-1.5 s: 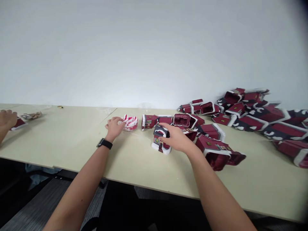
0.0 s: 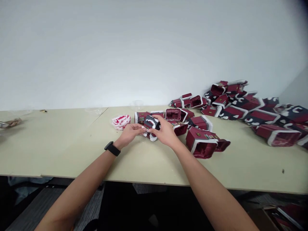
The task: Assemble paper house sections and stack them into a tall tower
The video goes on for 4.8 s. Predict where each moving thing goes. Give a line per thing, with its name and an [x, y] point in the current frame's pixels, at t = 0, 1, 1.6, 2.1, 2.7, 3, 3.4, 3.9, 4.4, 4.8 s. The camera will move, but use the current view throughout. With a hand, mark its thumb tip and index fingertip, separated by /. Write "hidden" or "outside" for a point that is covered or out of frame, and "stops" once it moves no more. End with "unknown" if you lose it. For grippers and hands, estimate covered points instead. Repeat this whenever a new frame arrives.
small maroon paper house with dark snowy roof: [152, 126] [150, 126] [150, 130] [151, 131] [148, 131] [148, 131] [145, 127] [144, 125] stops
left hand: [147, 129]/[146, 131] [147, 129]/[145, 133] [148, 129]/[145, 123] [151, 132]/[149, 126] [147, 130]/[146, 125] [147, 130]/[146, 125] [144, 126]/[142, 121] stops

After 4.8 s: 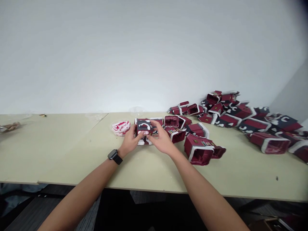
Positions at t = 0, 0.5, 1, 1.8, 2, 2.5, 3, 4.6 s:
small maroon paper house with dark snowy roof: [144, 131] [144, 131] [144, 131] [143, 131] [143, 131] [142, 130] [122, 119] [113, 119]
small red-and-white striped trim piece: [144, 132] [144, 133] [144, 133] [144, 132] [143, 131] [143, 131] [123, 120] [114, 119]
left hand: [143, 131]/[141, 127] [144, 131]/[141, 128] [143, 131]/[142, 127] [144, 132]/[140, 127] [144, 131]/[139, 127] [143, 131]/[138, 126] [123, 120]/[117, 117] [115, 118]/[108, 120]

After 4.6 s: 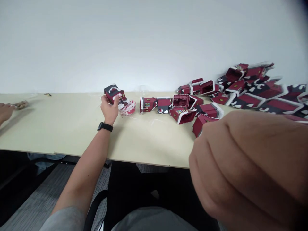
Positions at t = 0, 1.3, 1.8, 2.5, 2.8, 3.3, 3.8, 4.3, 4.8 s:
small maroon paper house with dark snowy roof: [115, 96] [115, 95] [115, 95] [112, 97] [106, 99] [99, 104] [94, 108] [80, 112] [80, 113]
left hand: [118, 96]/[111, 98] [117, 95]/[111, 96] [116, 95]/[111, 97] [115, 96]/[109, 98] [109, 98]/[103, 100] [103, 102]/[96, 105] [99, 105]/[90, 109] [86, 109]/[70, 114] [97, 109]/[99, 111]

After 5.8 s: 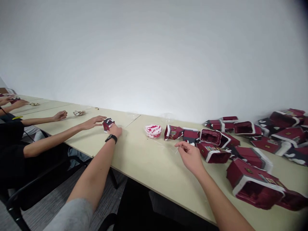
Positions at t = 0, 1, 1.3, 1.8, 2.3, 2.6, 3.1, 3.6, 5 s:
small maroon paper house with dark snowy roof: [173, 133] [175, 132] [175, 122] [187, 138] [184, 140] [183, 140] [193, 138] [192, 138] [198, 137]
small red-and-white striped trim piece: hidden hidden hidden hidden hidden hidden [183, 126] [184, 132] [192, 134]
left hand: [121, 130]/[118, 127] [175, 133]/[173, 126] [174, 125]/[170, 118] [171, 120]/[172, 121] [155, 128]/[150, 129] [157, 122]/[156, 125] [183, 125]/[183, 129] [187, 134]/[185, 135] [195, 135]/[191, 136]
right hand: [179, 148]/[175, 148] [179, 148]/[175, 147] [183, 142]/[180, 140] [184, 136]/[189, 134] [181, 138]/[186, 135] [181, 138]/[186, 136] [190, 134]/[195, 133] [188, 135]/[197, 132] [192, 136]/[204, 130]

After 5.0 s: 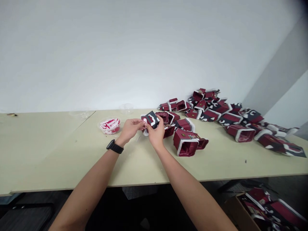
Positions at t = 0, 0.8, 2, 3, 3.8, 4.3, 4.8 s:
small maroon paper house with dark snowy roof: [150, 123] [150, 122] [146, 124] [145, 124] [146, 125] [148, 127] [147, 128]
left hand: [147, 122]/[146, 124] [147, 121]/[146, 124] [143, 122]/[143, 115] [144, 125]/[145, 120] [145, 123]/[146, 121] stops
right hand: [146, 123]/[155, 115] [148, 123]/[154, 115] [142, 126]/[149, 117] [142, 125]/[148, 115] [144, 124]/[148, 118] [145, 127]/[149, 121] [143, 127]/[148, 122]

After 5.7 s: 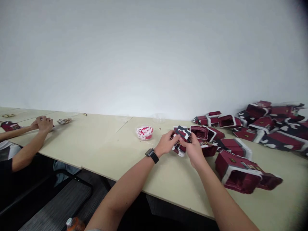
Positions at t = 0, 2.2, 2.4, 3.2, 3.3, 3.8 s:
small maroon paper house with dark snowy roof: [181, 139] [176, 141] [177, 140] [176, 138] [176, 139] [173, 138]
small red-and-white striped trim piece: [179, 137] [173, 140] [174, 139] [172, 139] [171, 139] [169, 139]
right hand: [179, 137]/[183, 132] [174, 141]/[179, 133] [174, 139]/[180, 132] [173, 140]/[180, 131] [172, 140]/[179, 131] [170, 140]/[177, 130]

